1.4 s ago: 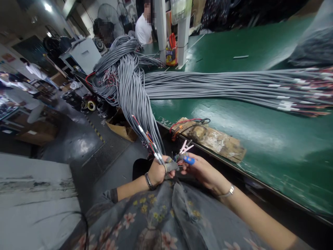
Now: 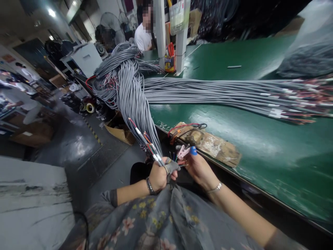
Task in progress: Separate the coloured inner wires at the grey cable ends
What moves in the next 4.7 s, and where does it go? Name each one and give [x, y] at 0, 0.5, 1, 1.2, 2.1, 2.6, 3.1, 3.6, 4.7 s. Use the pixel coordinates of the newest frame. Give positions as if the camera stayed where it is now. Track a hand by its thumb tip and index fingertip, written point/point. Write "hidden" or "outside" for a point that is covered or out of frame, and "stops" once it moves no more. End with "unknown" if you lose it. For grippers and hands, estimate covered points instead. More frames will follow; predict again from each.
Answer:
bunch of grey cable ends with coloured wires: [157, 158] [158, 159] [154, 158] [155, 159] [157, 156] [159, 165] [168, 162] [168, 162] [160, 165]
left hand: [179, 162]/[176, 168] [178, 163]/[175, 169] [176, 161]/[172, 167] [176, 159]/[172, 166] [178, 160]/[174, 168] [182, 171]/[173, 177] [180, 178]/[176, 183] [180, 178]/[176, 182] [181, 173]/[175, 181]
right hand: [191, 146]/[180, 153] [192, 146]/[182, 151] [187, 149]/[179, 154] [185, 150]/[180, 154] [188, 146]/[180, 148] [178, 165]/[179, 170] [171, 171]/[176, 173] [171, 168]/[175, 171] [174, 168]/[177, 173]

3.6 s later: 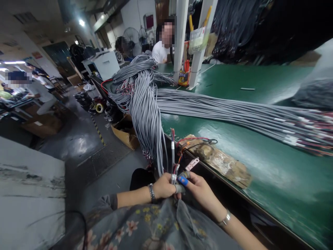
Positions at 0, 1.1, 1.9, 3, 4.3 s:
bunch of grey cable ends with coloured wires: [174, 172] [166, 173] [159, 167] [158, 166] [170, 159]
left hand: [185, 190]/[181, 194] [187, 184]/[180, 192] [178, 173]/[174, 179] [179, 174]/[175, 181] [185, 176]/[181, 179]
right hand: [178, 178]/[180, 182] [181, 178]/[182, 184] [185, 171]/[185, 177] [196, 170]/[189, 174] [198, 159]/[188, 161]

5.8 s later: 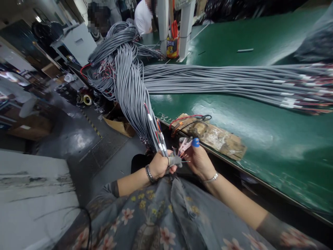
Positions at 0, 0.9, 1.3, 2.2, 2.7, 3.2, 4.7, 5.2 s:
bunch of grey cable ends with coloured wires: [162, 148] [159, 148] [157, 150] [158, 150] [154, 152] [158, 151] [160, 155] [157, 155]
left hand: [184, 157]/[177, 163] [181, 154]/[176, 160] [178, 156]/[175, 162] [179, 153]/[176, 160] [176, 153]/[173, 160] [178, 153]/[174, 160] [180, 161]/[174, 167] [176, 157]/[174, 164]
right hand: [196, 139]/[183, 143] [194, 139]/[180, 143] [195, 139]/[181, 144] [192, 138]/[181, 141] [190, 141]/[180, 143] [191, 139]/[183, 142] [175, 158]/[176, 162] [174, 157]/[177, 161]

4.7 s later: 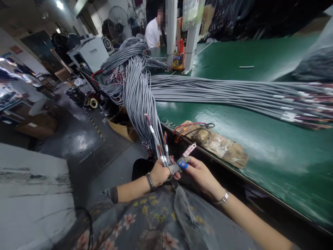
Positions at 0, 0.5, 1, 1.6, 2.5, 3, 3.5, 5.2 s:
bunch of grey cable ends with coloured wires: [164, 158] [161, 157] [159, 156] [162, 152] [161, 148] [164, 147] [160, 150] [115, 167]
left hand: [184, 165]/[177, 171] [180, 161]/[177, 168] [180, 160]/[177, 168] [183, 157]/[180, 163] [179, 160]/[176, 165] [183, 159]/[177, 164] [178, 164]/[172, 167] [133, 164]/[138, 165]
right hand: [179, 161]/[180, 166] [178, 160]/[181, 165] [189, 153]/[190, 160] [191, 144]/[186, 150] [193, 145]/[186, 149] [195, 145]/[187, 147] [200, 147]/[191, 154] unknown

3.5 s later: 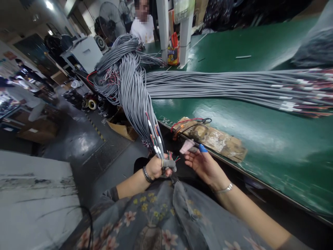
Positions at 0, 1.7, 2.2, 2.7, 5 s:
bunch of grey cable ends with coloured wires: [158, 149] [114, 169] [130, 168] [132, 210] [168, 162]
left hand: [176, 162]/[171, 165] [131, 165]/[137, 166] [145, 168]/[150, 167] [156, 189]/[156, 187] [185, 178]/[180, 180]

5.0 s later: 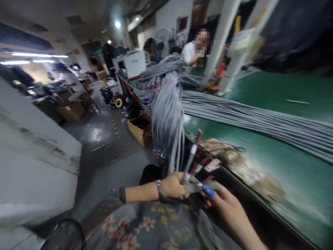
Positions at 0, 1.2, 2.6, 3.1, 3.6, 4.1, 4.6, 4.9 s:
bunch of grey cable ends with coloured wires: [188, 172] [180, 161] [182, 160] [181, 160] [182, 160] [184, 158] [189, 154] [191, 154]
left hand: [206, 192]/[197, 194] [202, 172]/[194, 179] [201, 174]/[193, 179] [202, 172]/[192, 178] [203, 173]/[194, 178] [203, 176]/[192, 180] [203, 172]/[197, 175] [205, 171]/[199, 174]

